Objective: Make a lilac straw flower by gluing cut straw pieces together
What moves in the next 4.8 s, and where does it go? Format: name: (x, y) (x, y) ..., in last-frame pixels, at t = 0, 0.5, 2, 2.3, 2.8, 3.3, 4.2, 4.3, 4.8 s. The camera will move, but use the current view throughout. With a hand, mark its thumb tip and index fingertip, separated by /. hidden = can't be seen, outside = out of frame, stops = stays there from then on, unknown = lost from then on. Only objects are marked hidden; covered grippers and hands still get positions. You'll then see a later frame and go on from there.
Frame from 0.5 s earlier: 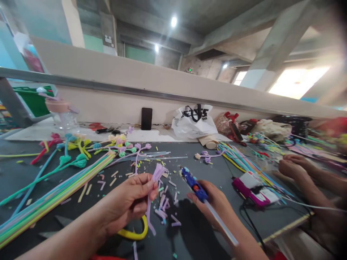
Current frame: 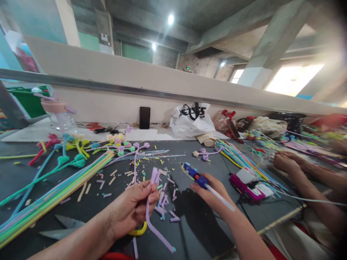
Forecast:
lilac straw flower with stem: (153, 183) (146, 183) (133, 172) (144, 175) (154, 183) (157, 191) (158, 193) stops
blue hot glue gun: (197, 178) (188, 184) (210, 195) stops
short lilac straw piece: hidden hidden hidden hidden (170, 179) (164, 188) stops
left hand: (153, 183)/(153, 190) (144, 186)/(143, 191) (130, 179)/(130, 182) (142, 178)/(141, 184) (151, 184)/(150, 191) (157, 192)/(153, 199) (157, 194)/(153, 201) stops
right hand: (193, 184)/(195, 180) (190, 185)/(185, 183) (148, 200)/(145, 201) (157, 199)/(150, 202) (175, 178)/(172, 180) (170, 185)/(169, 189) (170, 186)/(168, 187) (170, 188)/(169, 186) (171, 186)/(170, 190)

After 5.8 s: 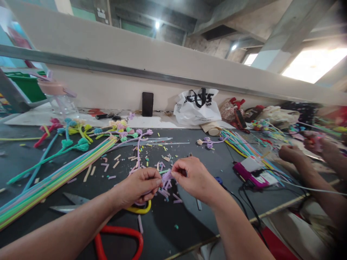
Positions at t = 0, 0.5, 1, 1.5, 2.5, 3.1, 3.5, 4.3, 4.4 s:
lilac straw flower with stem: (164, 178) (156, 166) (163, 173) (162, 172) (141, 160) (145, 169) (150, 171) (153, 177) (153, 177)
short lilac straw piece: hidden hidden hidden hidden hidden (161, 168) (162, 174) (157, 178) (157, 178)
left hand: (163, 180)/(159, 186) (152, 170)/(151, 175) (159, 175)/(161, 181) (162, 176)/(161, 182) (140, 167)/(142, 169) (146, 173)/(143, 179) (148, 177)/(144, 185) (148, 182)/(148, 190) (148, 182)/(147, 191)
right hand: (175, 173)/(174, 178) (184, 156)/(180, 159) (169, 172)/(164, 162) (174, 166)/(169, 156) (155, 178)/(149, 181) (164, 168)/(162, 164) (166, 176)/(168, 179) (164, 179)/(163, 184) (164, 179)/(163, 185)

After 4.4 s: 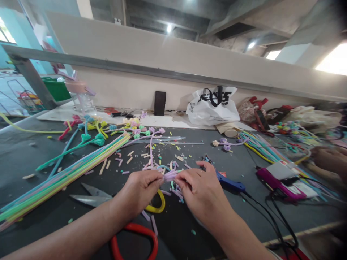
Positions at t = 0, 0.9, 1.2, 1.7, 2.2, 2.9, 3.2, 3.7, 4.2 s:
lilac straw flower with stem: (168, 176) (167, 175) (167, 177) (167, 178) (153, 154) (142, 145) (148, 150) (162, 166) (166, 173)
left hand: (163, 181)/(162, 191) (161, 178)/(155, 192) (161, 180)/(157, 192) (163, 183)/(160, 195) (152, 159)/(150, 165) (143, 151)/(145, 154) (146, 156)/(148, 160) (159, 170)/(162, 177) (162, 176)/(164, 184)
right hand: (180, 178)/(179, 185) (183, 178)/(183, 176) (178, 179)/(178, 180) (180, 178)/(180, 183) (179, 183)/(175, 186) (153, 171)/(149, 171) (154, 166)/(150, 167) (181, 167)/(183, 169) (176, 170)/(176, 174)

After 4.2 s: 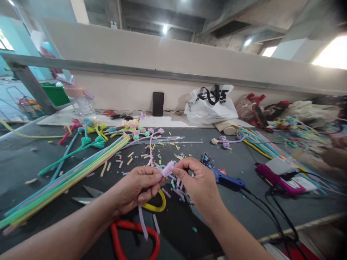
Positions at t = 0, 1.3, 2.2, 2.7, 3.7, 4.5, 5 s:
lilac straw flower with stem: (165, 172) (165, 172) (164, 172) (165, 171) (154, 159) (157, 161) (157, 161)
blue hot glue gun: (220, 176) (220, 176) (220, 176) (220, 176) (211, 172) (221, 159) (194, 194)
left hand: (162, 175)/(164, 183) (161, 176)/(163, 183) (161, 179)/(163, 185) (161, 175)/(163, 182) (152, 164)/(155, 170) (154, 166)/(156, 172) (154, 167)/(156, 173)
right hand: (175, 169)/(175, 173) (177, 164)/(174, 169) (170, 171)/(173, 172) (175, 170)/(176, 170) (210, 166)/(206, 166) (222, 171)/(221, 155) (197, 198)/(192, 186)

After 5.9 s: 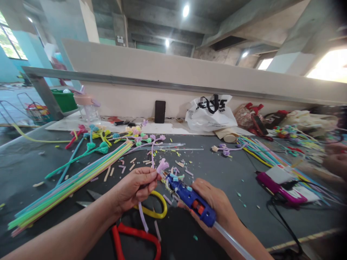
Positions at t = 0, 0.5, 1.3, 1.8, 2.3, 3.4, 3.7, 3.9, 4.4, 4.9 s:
lilac straw flower with stem: (160, 168) (161, 168) (159, 167) (161, 169) (160, 169) (165, 175) (170, 184) (171, 185) (171, 187) (171, 188)
blue hot glue gun: (191, 199) (193, 199) (206, 188) (219, 175) (226, 180) stops
short lilac straw piece: hidden hidden hidden hidden hidden (192, 190) (179, 188) (176, 185) stops
left hand: (157, 174)/(159, 180) (157, 174)/(159, 180) (156, 173)/(157, 179) (157, 175)/(159, 181) (156, 176)/(158, 182) (161, 180)/(163, 187) (165, 189)/(167, 196) (166, 191)/(168, 198) (166, 192)/(168, 200) (167, 192)/(168, 201)
right hand: (181, 201)/(190, 196) (185, 197)/(191, 196) (196, 191)/(203, 189) (228, 183)/(223, 172) (209, 197)/(204, 198) (194, 185)/(195, 186) (183, 186)/(183, 188) (180, 186)/(181, 188) stops

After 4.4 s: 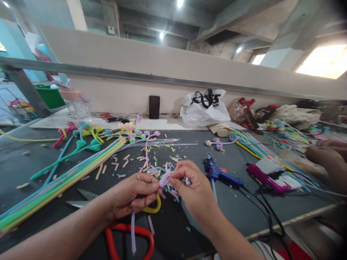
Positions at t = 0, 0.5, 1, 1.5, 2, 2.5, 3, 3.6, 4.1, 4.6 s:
lilac straw flower with stem: (163, 181) (163, 183) (163, 181) (164, 181) (156, 169) (162, 180) (154, 162) (158, 165) (164, 177) (167, 181)
left hand: (159, 186)/(161, 194) (159, 187)/(161, 195) (159, 186)/(160, 193) (159, 187)/(160, 194) (157, 175)/(151, 182) (146, 187)/(159, 179) (158, 170)/(151, 173) (157, 170)/(149, 171) (165, 186)/(162, 194) (169, 189)/(169, 198)
right hand: (171, 178)/(174, 183) (172, 178)/(175, 182) (176, 177)/(175, 177) (174, 178)/(174, 178) (183, 170)/(179, 173) (182, 173)/(176, 187) (167, 188)/(170, 185) (169, 187)/(172, 184) (170, 186)/(171, 184) (170, 188)/(173, 196)

